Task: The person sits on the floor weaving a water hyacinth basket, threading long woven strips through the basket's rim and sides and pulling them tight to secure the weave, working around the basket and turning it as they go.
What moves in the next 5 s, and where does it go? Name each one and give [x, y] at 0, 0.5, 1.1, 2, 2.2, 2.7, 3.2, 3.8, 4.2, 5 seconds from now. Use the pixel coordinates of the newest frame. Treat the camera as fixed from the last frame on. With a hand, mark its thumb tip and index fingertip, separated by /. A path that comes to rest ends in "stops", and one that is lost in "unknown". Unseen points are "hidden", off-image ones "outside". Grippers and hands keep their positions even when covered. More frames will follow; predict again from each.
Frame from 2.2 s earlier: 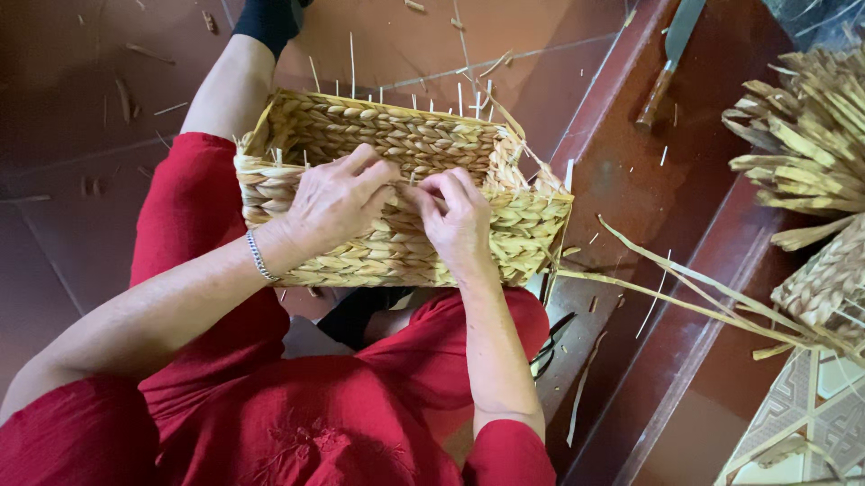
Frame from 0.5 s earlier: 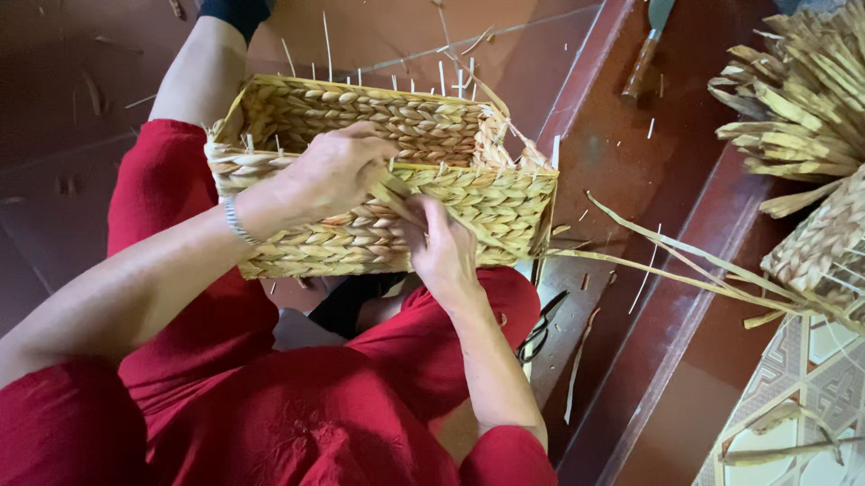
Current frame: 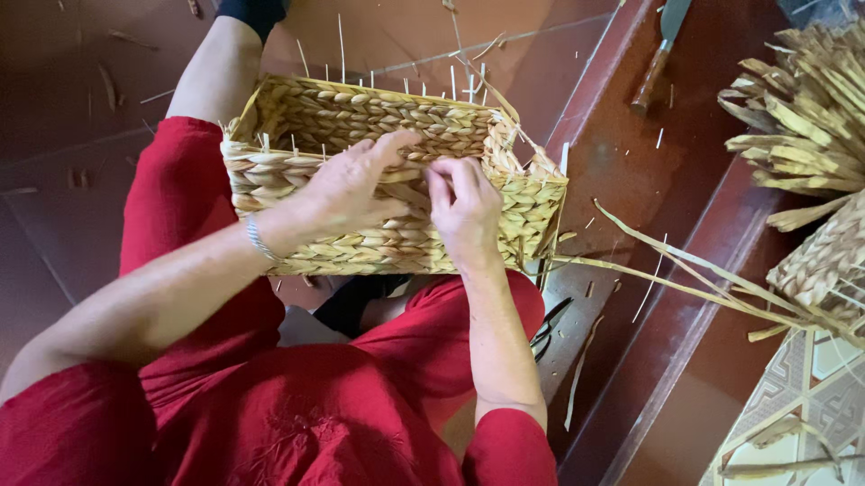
long water hyacinth weaving strip: [409, 186] [414, 165] [422, 188] [490, 231] [538, 263] [420, 179] [407, 217] [407, 172] [357, 119] [498, 128]
left hand: [397, 203]/[414, 138] [397, 193]/[402, 171] [399, 149]/[392, 143] [404, 154]/[399, 158] [408, 162]/[398, 162] [406, 172]/[403, 168] [409, 170]/[427, 170] [375, 116]/[368, 111] [364, 76]/[329, 71] [442, 167]/[448, 154]
right hand: [427, 172]/[436, 168] [423, 163]/[440, 169] [448, 201]/[458, 204] [553, 267]/[557, 261] [599, 270]/[604, 264] [413, 193]/[415, 181] [407, 195]/[408, 176] [420, 196]/[431, 177] [404, 199]/[413, 177] [411, 211]/[415, 199]

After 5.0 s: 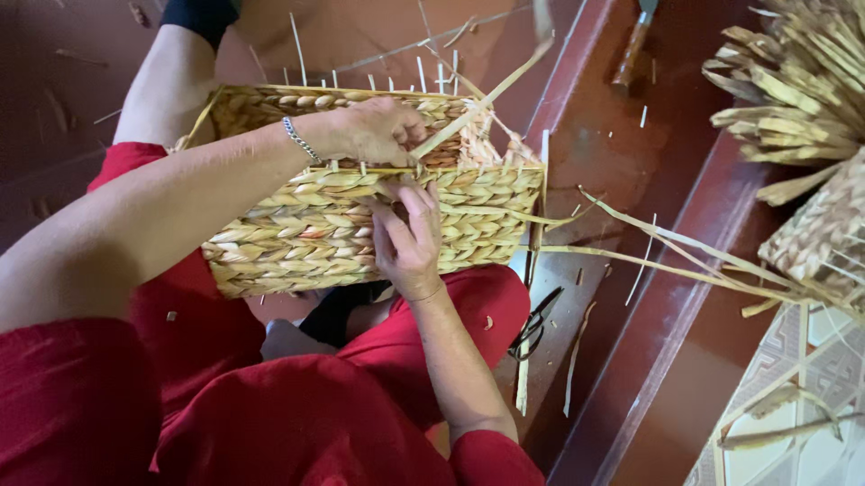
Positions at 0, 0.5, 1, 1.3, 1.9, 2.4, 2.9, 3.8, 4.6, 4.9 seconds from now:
long water hyacinth weaving strip: [466, 119] [473, 149] [490, 154] [477, 147] [455, 155] [389, 171] [427, 219] [458, 210] [433, 197] [441, 181]
left hand: [411, 165]/[417, 150] [434, 169]/[432, 159] [435, 170]/[422, 166] [450, 177]/[430, 181] [436, 153]/[414, 141] [366, 176]/[375, 163] [376, 172]/[377, 165] [396, 186]/[404, 167] [397, 203]/[425, 172] [417, 191]/[412, 170]
right hand: [381, 215]/[381, 204] [443, 206]/[455, 177] [436, 207]/[447, 181] [437, 208]/[448, 185] [439, 184]/[442, 173] [398, 165]/[405, 169] [419, 228]/[435, 238] [498, 219]/[509, 214] [441, 201]/[448, 196] [451, 185]/[456, 178]

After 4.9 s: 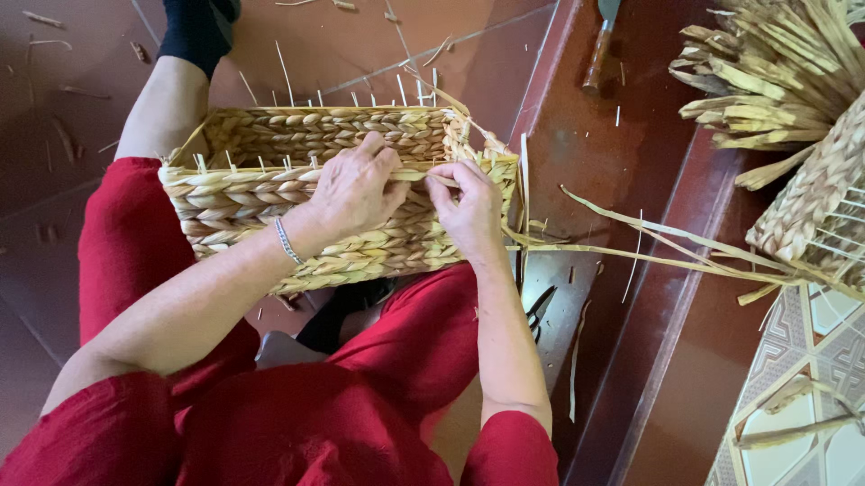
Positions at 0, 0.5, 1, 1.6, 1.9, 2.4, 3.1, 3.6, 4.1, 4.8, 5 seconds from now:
long water hyacinth weaving strip: [419, 175] [409, 186] [413, 178] [403, 194] [407, 197] [429, 197] [430, 190] [426, 189] [434, 184] [444, 171] [440, 170]
left hand: [398, 187]/[392, 168] [388, 189]/[390, 176] [388, 188]/[390, 171] [388, 167]/[380, 162] [391, 160]/[382, 151] [396, 177]/[411, 167] [394, 186]/[404, 173] [404, 158]/[389, 162] [417, 150]/[421, 146] [419, 189]/[423, 167] [430, 174]/[426, 160]
right hand: [429, 178]/[432, 172] [420, 187]/[430, 190] [408, 182]/[431, 183] [404, 191]/[425, 201] [415, 191]/[428, 194] [435, 201]/[440, 190] [434, 171]/[455, 175] [437, 183]/[449, 186] [437, 191]/[446, 185] [447, 169]/[456, 163] [448, 171]/[457, 169]

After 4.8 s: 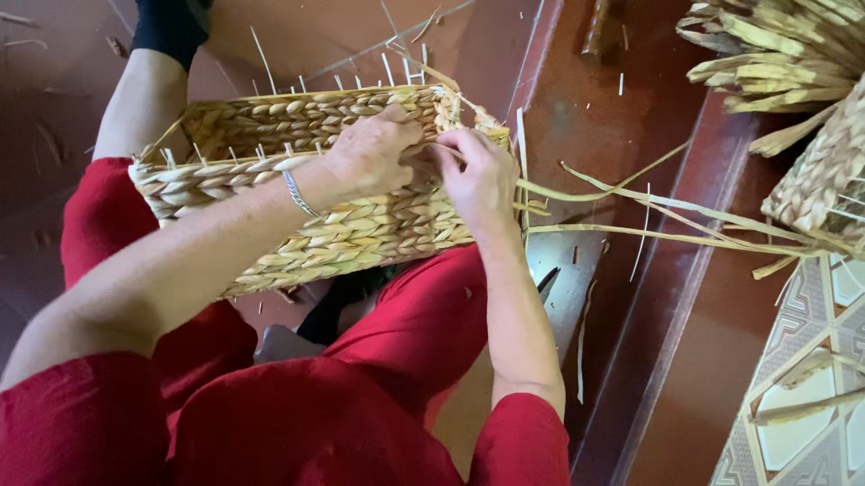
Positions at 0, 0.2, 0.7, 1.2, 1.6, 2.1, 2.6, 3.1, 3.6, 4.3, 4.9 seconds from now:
rectangular woven water hyacinth basket: [328, 186] [325, 185] [325, 185] [324, 187] [320, 184] [323, 182] [318, 181] [322, 188] [326, 185] [253, 157] [238, 171]
long water hyacinth weaving strip: [432, 149] [429, 148] [428, 158] [435, 173] [482, 164] [452, 148] [452, 145] [467, 172] [467, 158] [415, 192] [425, 179]
left hand: [408, 170]/[411, 146] [419, 153]/[413, 139] [411, 157]/[408, 149] [417, 140]/[417, 116] [424, 147]/[429, 140] [443, 162]/[439, 139] [439, 141]/[433, 132] [439, 128]/[432, 102] [199, 228]/[147, 191] [86, 119]/[14, 67] [385, 143]/[380, 135]
right hand: [434, 146]/[443, 139] [436, 149]/[446, 146] [430, 150]/[444, 155] [449, 164]/[462, 164] [447, 189]/[457, 179] [461, 140]/[471, 136] [457, 151]/[475, 158] [493, 160]/[516, 165] [496, 144]/[508, 159] [439, 180]/[449, 190] [467, 190]/[482, 190]

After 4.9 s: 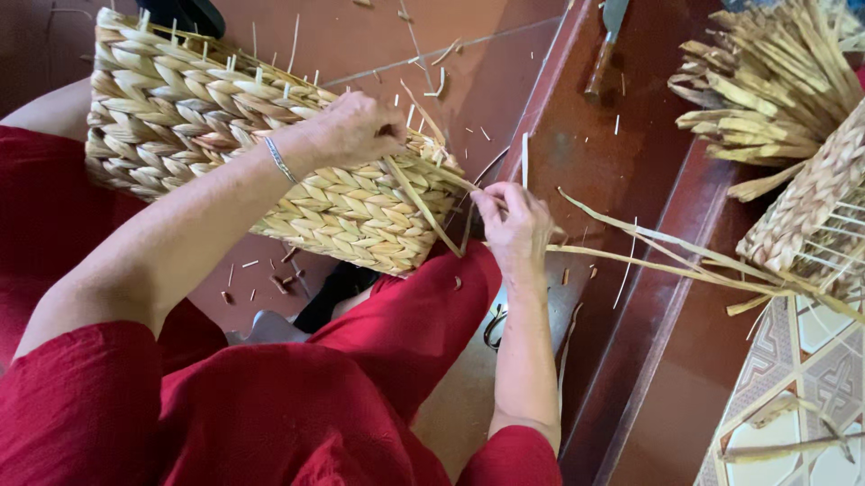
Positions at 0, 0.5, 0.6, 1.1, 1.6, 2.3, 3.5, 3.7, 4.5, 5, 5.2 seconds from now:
long water hyacinth weaving strip: [439, 182] [421, 202] [423, 203] [430, 185] [445, 170] [434, 195] [448, 197] [444, 192] [461, 227] [461, 228] [478, 242]
left hand: [408, 145]/[403, 138] [409, 145]/[402, 140] [407, 144]/[404, 132] [414, 157]/[422, 153] [425, 173]/[423, 154] [422, 152]/[427, 135] [435, 176]/[436, 164] [425, 174]/[430, 171] [436, 171]/[433, 171] [439, 172]/[438, 171] [438, 177]/[441, 173]
right hand: [475, 197]/[489, 198] [442, 233]/[454, 235] [450, 225]/[460, 228] [450, 202]/[452, 197] [456, 169]/[462, 172] [446, 198]/[457, 204] [460, 178]/[470, 181] [452, 181]/[473, 196] [493, 239]/[499, 238] [487, 261]/[493, 259] [514, 247]/[517, 239]

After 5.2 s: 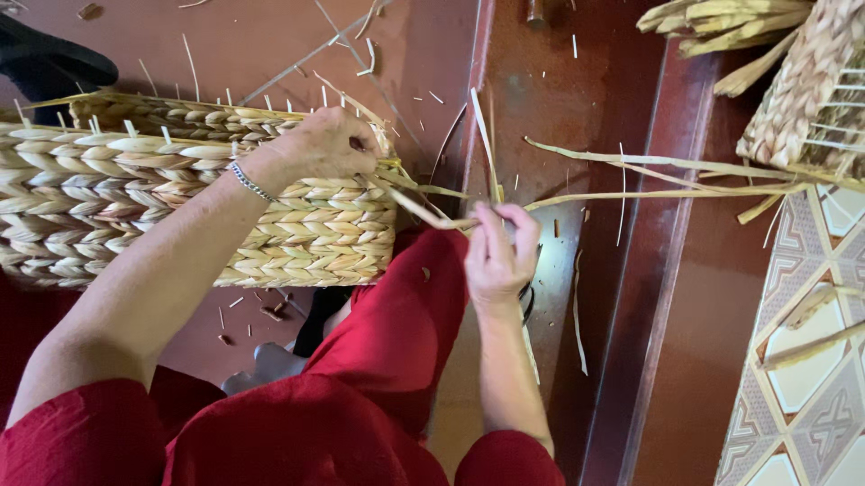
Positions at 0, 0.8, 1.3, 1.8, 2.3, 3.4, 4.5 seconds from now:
rectangular woven water hyacinth basket: [192, 193] [192, 187] [192, 184] [191, 185] [193, 186] [197, 190] [216, 181]
long water hyacinth weaving strip: [439, 220] [392, 183] [385, 188] [383, 190] [370, 146] [389, 162] [400, 142]
left hand: [377, 163]/[381, 156] [387, 148]/[389, 159] [384, 171]/[398, 170] [388, 170]/[397, 171] [349, 111]/[331, 124] [383, 166]/[374, 166] [389, 139]/[389, 128]
right hand: [478, 216]/[478, 208] [384, 190]/[386, 179] [386, 186]/[385, 170] [385, 196]/[387, 166] [395, 185]/[400, 170] [405, 172]/[402, 167] [411, 142]/[406, 140]

